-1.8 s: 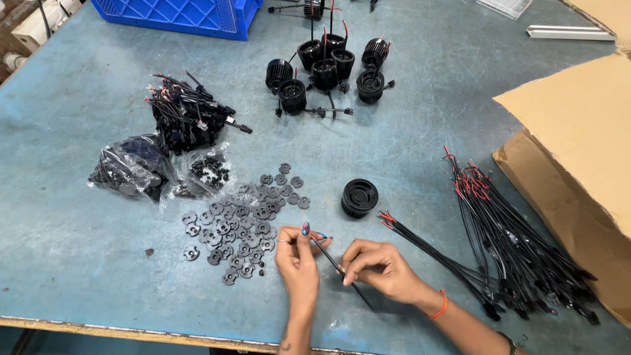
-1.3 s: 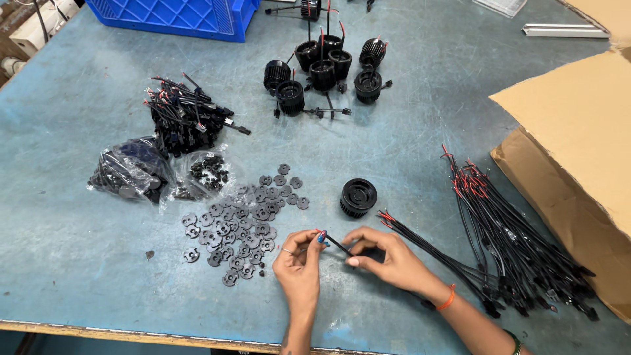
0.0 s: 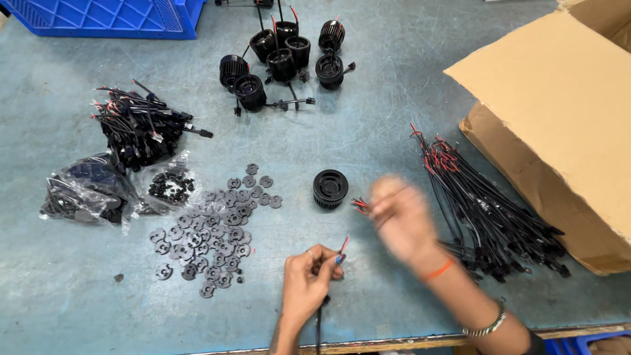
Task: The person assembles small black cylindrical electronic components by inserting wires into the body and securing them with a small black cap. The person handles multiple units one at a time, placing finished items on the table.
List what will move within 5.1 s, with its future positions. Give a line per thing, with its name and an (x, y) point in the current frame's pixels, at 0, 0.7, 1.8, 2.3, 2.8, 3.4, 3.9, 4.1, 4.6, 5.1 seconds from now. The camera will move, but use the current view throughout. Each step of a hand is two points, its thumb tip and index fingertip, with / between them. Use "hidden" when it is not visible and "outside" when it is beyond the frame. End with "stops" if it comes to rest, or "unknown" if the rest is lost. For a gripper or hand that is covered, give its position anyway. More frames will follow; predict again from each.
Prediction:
black cable with red tip: (320, 306) (335, 290) (394, 284) (392, 286) (384, 288) (388, 282) stops
tiny black grommet: (240, 280) (240, 280) (240, 280) (278, 258) (313, 238) (329, 242) (326, 242) (326, 242) (323, 243) (329, 243)
left hand: (331, 252)/(336, 253) (322, 247)/(330, 240) (200, 252)/(201, 244) (237, 272)/(233, 268) (307, 239)/(310, 229) (323, 251)/(322, 243) (321, 251)/(318, 243) (323, 251)/(318, 242) (319, 250)/(314, 244) (328, 252)/(325, 240)
right hand: (394, 182)/(392, 190) (346, 220)/(340, 223) (339, 241)/(333, 237) (339, 244)/(331, 240) (338, 246)/(335, 242) stops

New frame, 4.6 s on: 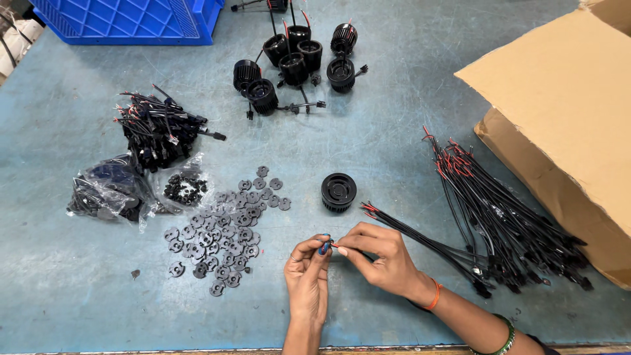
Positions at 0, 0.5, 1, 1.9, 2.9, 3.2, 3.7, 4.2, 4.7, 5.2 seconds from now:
black finned cylindrical housing: (338, 191) (338, 191) (338, 191) (338, 191) (338, 191) (338, 191) (338, 191) (339, 191) (329, 223) (317, 240)
black cable with red tip: (390, 285) (394, 282) (394, 280) (389, 280) (363, 259) (365, 261) (352, 256) (406, 235) (407, 247) (381, 269)
flat black disc cap: hidden hidden hidden hidden hidden hidden (380, 260) (390, 226) (384, 232) hidden
tiny black grommet: (328, 244) (334, 244) (333, 246) (335, 248) (342, 255) (354, 259) hidden hidden hidden hidden
left hand: (324, 251)/(319, 245) (333, 252)/(330, 241) (332, 251)/(330, 242) (327, 250)/(329, 245) (299, 251)/(302, 257) (278, 261)/(280, 265) (273, 245)/(278, 245) (343, 206)/(326, 179) (307, 217)/(317, 199) (288, 240)/(304, 218)
right hand: (343, 250)/(339, 245) (344, 247)/(342, 243) (345, 247)/(335, 230) (339, 253)/(338, 242) (343, 262)/(347, 251) (353, 268)/(358, 256) (366, 272)/(363, 248) (368, 218)/(360, 209) (366, 224)/(366, 220) (345, 252)/(344, 246)

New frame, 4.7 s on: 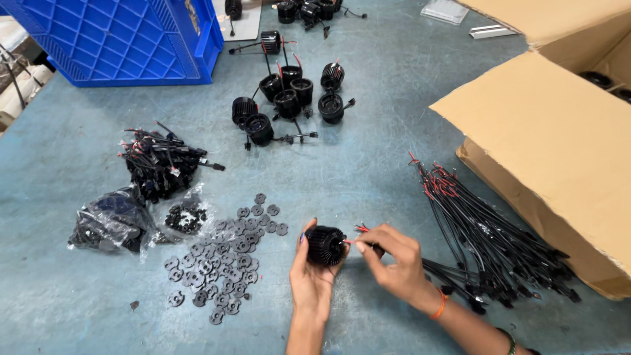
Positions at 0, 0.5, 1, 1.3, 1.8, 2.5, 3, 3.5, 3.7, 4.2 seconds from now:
black finned cylindrical housing: (325, 246) (311, 265) (316, 266) (317, 267) (313, 268) (310, 267) (316, 268) (311, 267) stops
black cable with red tip: (399, 264) (376, 285) (375, 295) (373, 291) (363, 297) (353, 313) (367, 278) (372, 263) (370, 262) (358, 278)
flat black disc cap: (378, 250) hidden hidden hidden hidden outside (387, 308) (401, 262) (397, 260) hidden
left hand: (304, 240)/(313, 222) (286, 263)/(301, 240) (291, 265)/(304, 243) (294, 268)/(304, 245) (293, 269)/(299, 246) (286, 271)/(293, 247) (295, 271)/(298, 247) (289, 271)/(297, 248) (288, 272)/(295, 248) (288, 278)/(290, 252)
right hand: (361, 244)/(360, 239) (341, 271)/(340, 265) (339, 282)/(335, 273) (337, 283)/(334, 274) (334, 287)/(327, 274) (331, 288)/(328, 266) (341, 273)/(332, 267) (336, 273)/(326, 267) (331, 279)/(321, 271) (331, 276)/(333, 271)

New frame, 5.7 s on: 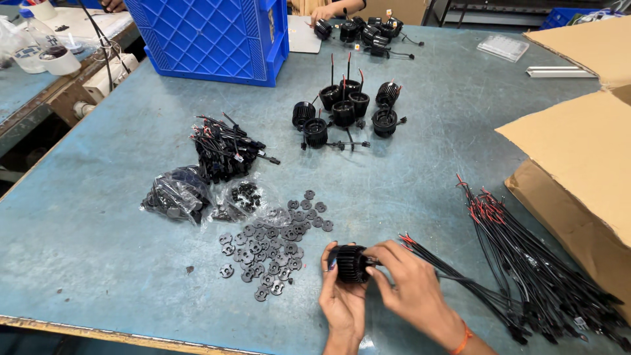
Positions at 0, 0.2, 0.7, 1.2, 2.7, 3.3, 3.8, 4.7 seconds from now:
black finned cylindrical housing: (350, 264) (350, 263) (350, 262) (351, 260) (375, 272) (384, 254) (360, 129) (369, 126)
black cable with red tip: (406, 270) (400, 270) (410, 264) (399, 254) (379, 267) (389, 225) (369, 115) (375, 89)
flat black disc cap: (435, 275) (434, 273) (434, 267) (420, 250) hidden hidden hidden hidden
small bunch of black cables: (460, 280) (460, 280) (460, 280) (460, 280) (460, 280) (460, 280) (460, 280) (468, 270)
left hand: (333, 267)/(331, 244) (334, 266)/(331, 244) (336, 266)/(331, 244) (340, 265)/(332, 245) (394, 275)/(333, 245) (404, 278)/(343, 235) (385, 272)/(368, 244) (386, 270)/(387, 258)
right hand: (375, 269)/(372, 257) (379, 264)/(378, 258) (378, 267)/(375, 257) (376, 265)/(371, 260) (375, 267)/(372, 258) (398, 209)/(400, 204) (377, 100)/(378, 95) (422, 254)/(426, 249)

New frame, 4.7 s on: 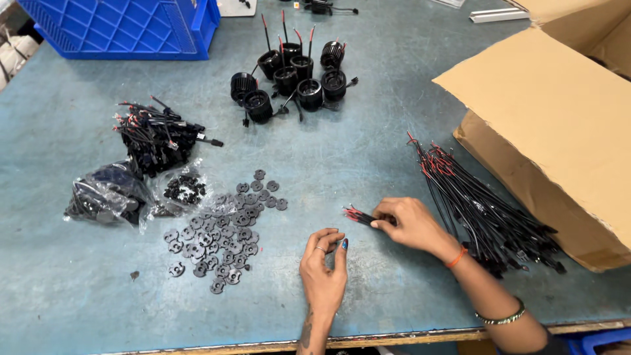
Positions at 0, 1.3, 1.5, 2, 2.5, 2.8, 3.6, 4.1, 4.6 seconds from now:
black cable with red tip: hidden hidden (410, 237) (413, 205) (345, 234) (352, 237) (355, 223) (349, 213) (355, 214)
left hand: (341, 246)/(340, 235) (332, 260)/(334, 251) (280, 268)/(279, 261) (227, 280)/(229, 268) (250, 263)/(241, 254) (251, 258)/(244, 252) (299, 229)/(307, 232) (299, 230)/(310, 235) (313, 236)/(311, 229)
right hand: (375, 224)/(379, 218) (380, 211)/(385, 203) (370, 236)/(372, 226) (393, 204)/(377, 192) (320, 241)/(306, 239) (312, 242)/(309, 241) (319, 234)/(310, 225) (321, 238)/(312, 228) (321, 221)/(316, 218)

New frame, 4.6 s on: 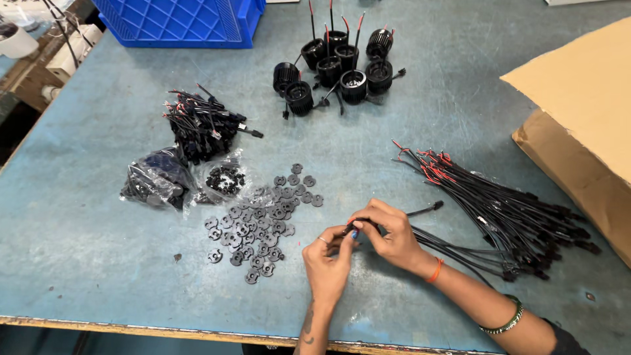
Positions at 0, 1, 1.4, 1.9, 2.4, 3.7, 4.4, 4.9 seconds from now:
black cable with red tip: (396, 217) (408, 216) (409, 220) (407, 223) (411, 221) (396, 228) (389, 231) (392, 234)
left hand: (350, 235)/(348, 227) (338, 229)/(341, 224) (342, 231)/(343, 225) (346, 233)/(345, 228) (347, 234)/(345, 229) (339, 234)/(339, 225) (346, 236)/(345, 233) (348, 239)/(347, 231)

